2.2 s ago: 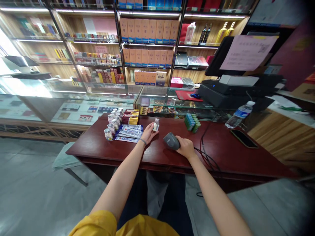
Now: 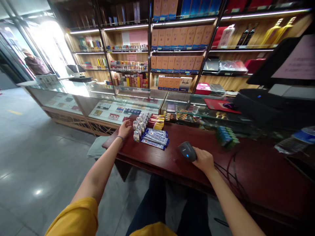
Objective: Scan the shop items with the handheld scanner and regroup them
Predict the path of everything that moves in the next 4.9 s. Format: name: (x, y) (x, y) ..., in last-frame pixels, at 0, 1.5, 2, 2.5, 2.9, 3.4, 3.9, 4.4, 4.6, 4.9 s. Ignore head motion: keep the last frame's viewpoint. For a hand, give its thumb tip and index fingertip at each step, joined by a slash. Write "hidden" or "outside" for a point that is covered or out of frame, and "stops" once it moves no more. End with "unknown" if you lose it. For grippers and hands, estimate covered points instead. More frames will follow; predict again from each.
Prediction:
handheld barcode scanner: (187, 151) (243, 162) (240, 159) (239, 159) (229, 159) (200, 158) (202, 157) (205, 156) (207, 157) (208, 157)
blue-green gum pack: (225, 140) (225, 140) (227, 140) (219, 139) (190, 136) (182, 134) (180, 132) (172, 121) stops
left hand: (132, 126)/(130, 121) (215, 144)/(216, 136) (223, 145)/(229, 136) (224, 142)/(221, 136) (192, 134)/(188, 128) (184, 133)/(182, 127) (181, 130)/(177, 125) (175, 122)/(172, 118) (174, 120)/(172, 117) (172, 121)/(170, 118)
right hand: (191, 155)/(191, 148) (246, 167)/(250, 161) (243, 165)/(248, 159) (243, 166)/(247, 159) (233, 165)/(234, 157) (205, 162)/(203, 154) (208, 161)/(207, 152) (210, 159)/(209, 152) (213, 159)/(211, 151) (213, 158)/(212, 151)

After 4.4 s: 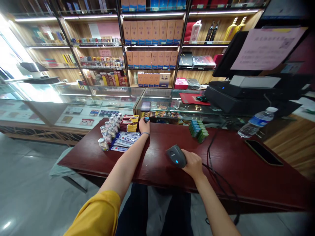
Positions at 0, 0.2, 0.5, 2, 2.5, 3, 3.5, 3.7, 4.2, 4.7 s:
handheld barcode scanner: (176, 156) (178, 156) (178, 156) (210, 156) (218, 156) (217, 155) (208, 156) (192, 152) (173, 161) (174, 159)
green gum pack: (203, 136) (203, 136) (203, 136) (203, 136) (204, 135) (203, 137) (176, 137) (160, 136) (154, 134) (156, 134)
left hand: (149, 121)/(146, 118) (148, 120)/(146, 117) (147, 120)/(144, 117) (186, 140)/(185, 135) (204, 143)/(207, 132) (204, 141)/(207, 136) (174, 135)/(174, 130) (160, 132)/(160, 127) (154, 130)/(155, 127) (155, 131)/(155, 126)
right hand: (181, 158)/(180, 150) (183, 158)/(181, 150) (184, 156)/(182, 150) (213, 160)/(216, 153) (220, 160)/(224, 155) (220, 160)/(224, 154) (211, 160)/(213, 153) (195, 158)/(196, 149) (178, 164)/(177, 154) (179, 162)/(178, 154)

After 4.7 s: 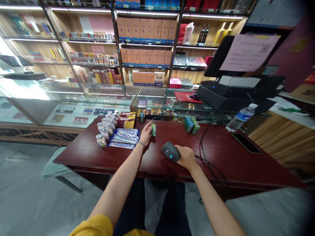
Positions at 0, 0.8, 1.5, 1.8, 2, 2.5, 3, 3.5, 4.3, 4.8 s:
handheld barcode scanner: (170, 151) (172, 150) (173, 150) (173, 150) (172, 150) (173, 150) (173, 148) (199, 147) (208, 148) (208, 148)
green gum pack: (154, 130) (150, 121) (149, 120) (148, 120) (148, 119) stops
left hand: (153, 127)/(152, 122) (149, 120)/(150, 117) (147, 121)/(150, 116) (147, 121)/(149, 116) (146, 120)/(149, 115) (146, 119)/(148, 114) (153, 121)/(153, 117) (176, 132)/(177, 129) (196, 133)/(199, 127) (194, 134)/(195, 129)
right hand: (175, 154)/(174, 147) (177, 152)/(176, 145) (177, 152)/(176, 145) (177, 152)/(176, 145) (178, 152)/(176, 145) (178, 152)/(176, 145) (178, 151)/(177, 144) (202, 151)/(204, 145) (211, 152)/(213, 146) (211, 152)/(214, 146)

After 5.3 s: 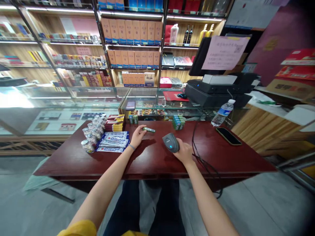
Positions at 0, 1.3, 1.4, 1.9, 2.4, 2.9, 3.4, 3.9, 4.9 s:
handheld barcode scanner: (171, 142) (161, 148) (161, 149) (162, 148) (162, 148) (162, 148) (163, 148) (185, 143) (193, 146)
green gum pack: (150, 130) (134, 123) stops
left hand: (147, 131)/(147, 127) (134, 122)/(132, 119) (135, 122)/(133, 119) (135, 123)/(133, 119) (135, 125)/(134, 122) (134, 124)/(134, 122) (135, 124)/(134, 122) (156, 127)/(155, 122) (174, 129)/(175, 126)
right hand: (173, 147)/(175, 140) (165, 151)/(165, 144) (165, 151)/(165, 144) (165, 150)/(165, 143) (166, 150)/(166, 143) (166, 150)/(165, 143) (167, 149)/(167, 142) (188, 148)/(190, 141) (196, 151)/(198, 144)

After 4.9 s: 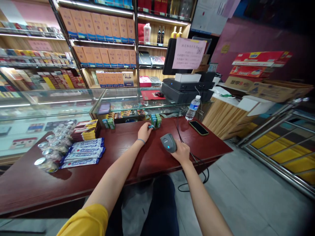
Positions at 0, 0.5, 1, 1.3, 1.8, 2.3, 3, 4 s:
handheld barcode scanner: (168, 143) (142, 147) (135, 158) (135, 157) (135, 155) (135, 154) (136, 154) (143, 149)
blue-green gum pack: (151, 127) (121, 132) (115, 135) (115, 135) (111, 127) (104, 124) (106, 123) hidden
left hand: (151, 129)/(152, 126) (115, 131)/(116, 128) (112, 131)/(115, 127) (112, 131)/(115, 127) (109, 125)/(108, 121) (104, 126)/(104, 122) (102, 125)/(104, 121) (113, 126)/(113, 122)
right hand: (171, 147)/(173, 140) (146, 150)/(146, 143) (139, 158)/(137, 152) (139, 158)/(137, 151) (139, 156)/(138, 149) (140, 155)/(138, 148) (141, 154)/(139, 147) (148, 151)/(147, 143)

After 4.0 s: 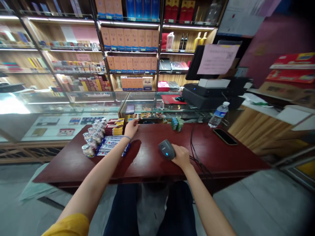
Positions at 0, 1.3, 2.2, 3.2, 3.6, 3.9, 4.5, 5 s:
handheld barcode scanner: (166, 149) (195, 145) (160, 154) stops
green gum pack: (180, 126) (182, 128) (139, 135) (138, 130) (135, 127) stops
left hand: (139, 125)/(139, 121) (182, 131)/(183, 127) (138, 131)/(139, 128) (139, 130)/(137, 124) (136, 128)/(135, 124) (136, 128)/(134, 123) (135, 130)/(134, 127) (135, 129)/(133, 127)
right hand: (171, 152)/(171, 145) (198, 149)/(200, 143) (165, 156)/(164, 149) stops

